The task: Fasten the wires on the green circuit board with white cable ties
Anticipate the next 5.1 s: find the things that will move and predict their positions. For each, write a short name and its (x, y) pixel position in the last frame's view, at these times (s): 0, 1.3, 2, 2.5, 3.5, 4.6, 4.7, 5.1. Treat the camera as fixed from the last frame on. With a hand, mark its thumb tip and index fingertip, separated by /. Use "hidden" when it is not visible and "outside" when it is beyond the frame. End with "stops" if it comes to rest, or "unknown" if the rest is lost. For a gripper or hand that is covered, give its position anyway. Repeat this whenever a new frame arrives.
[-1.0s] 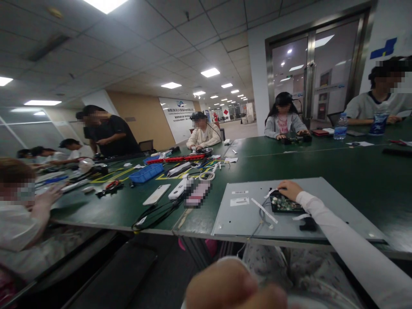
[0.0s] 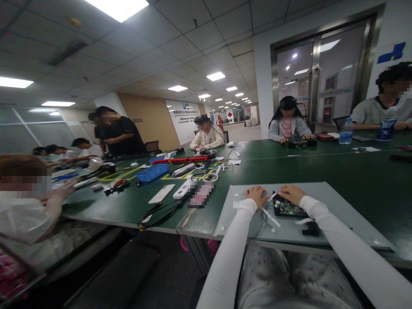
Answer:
left hand: (269, 197)/(265, 191) (269, 196)/(266, 188) (269, 195)/(266, 188) (269, 195)/(265, 188) (264, 194)/(264, 188) (262, 190)/(264, 187) stops
right hand: (279, 193)/(278, 194) (283, 190)/(277, 191) (282, 191)/(276, 190) (281, 191)/(276, 190) (284, 187)/(281, 184) (308, 199)/(305, 200) (310, 203)/(306, 204) (314, 211)/(312, 213)

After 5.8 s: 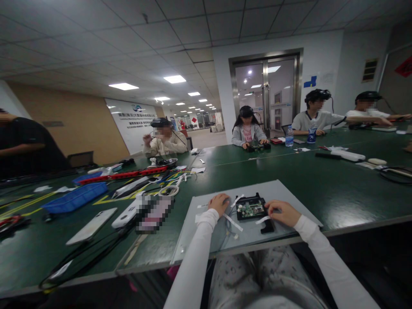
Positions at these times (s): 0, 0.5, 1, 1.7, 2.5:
left hand: (228, 202)/(229, 197) (227, 202)/(229, 198) (228, 202)/(229, 198) (228, 203)/(229, 198) (226, 220)/(228, 209)

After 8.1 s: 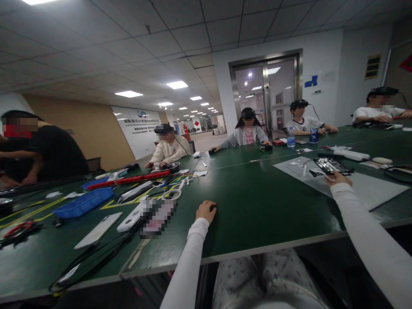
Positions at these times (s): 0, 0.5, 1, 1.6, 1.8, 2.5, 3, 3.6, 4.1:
green circuit board in black frame: hidden (327, 174) (330, 174) (307, 164) (282, 168) (247, 184) (247, 190) stops
short white flat strip: hidden hidden hidden hidden (278, 177) (254, 197) (253, 203) (251, 194) (188, 201)
left hand: (215, 208)/(216, 205) (215, 208)/(216, 205) (215, 208)/(216, 205) (216, 208)/(216, 205) (219, 207)/(221, 203) (248, 204)/(247, 200) (249, 203)/(248, 204) (239, 197)/(239, 198) (185, 205)/(185, 205)

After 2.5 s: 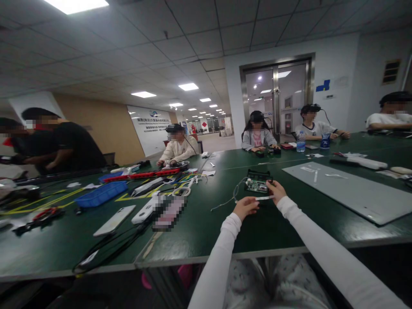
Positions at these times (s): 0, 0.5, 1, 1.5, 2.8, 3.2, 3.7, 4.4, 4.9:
green circuit board in black frame: (257, 185) (256, 190) (259, 187) (259, 189) (258, 190) (258, 190) (256, 190) (254, 192) (254, 194)
short white flat strip: (263, 198) (262, 204) (260, 195) (198, 198) (202, 204) stops
left hand: (258, 204)/(257, 200) (258, 204)/(257, 204) (248, 197)/(248, 197) (195, 201)/(195, 202) (198, 209)/(196, 211) (198, 208)/(195, 210) (230, 196)/(230, 194) (245, 196)/(244, 193) (245, 197)/(244, 195)
right hand: (267, 183)/(268, 181) (265, 186)/(267, 184) (267, 187)/(270, 185) (267, 187)/(269, 185) (266, 187)/(268, 186) (266, 187)/(268, 186) (266, 187)/(266, 184) (267, 183)/(265, 184) (289, 191)/(291, 186)

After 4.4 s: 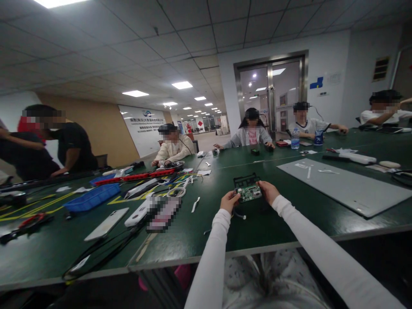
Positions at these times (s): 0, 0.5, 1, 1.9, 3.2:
right hand: (261, 182)/(259, 183) (284, 188)/(286, 183) (302, 187)/(307, 185) (305, 187)/(305, 185) (348, 220)/(338, 210)

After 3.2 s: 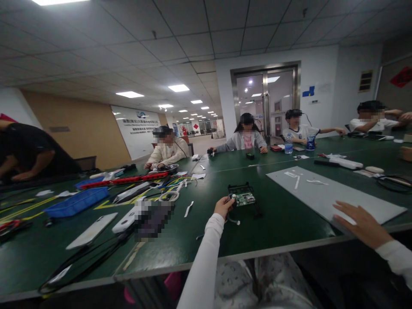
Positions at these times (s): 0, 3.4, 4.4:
green circuit board in black frame: (243, 197) (236, 190) (239, 193)
large grey panel: (325, 194) (283, 207) (253, 215)
left hand: (234, 199)/(233, 198) (225, 196)/(224, 194) (227, 198)/(227, 197)
right hand: (338, 224)/(329, 214) (353, 226)/(347, 212) (316, 194)/(316, 188)

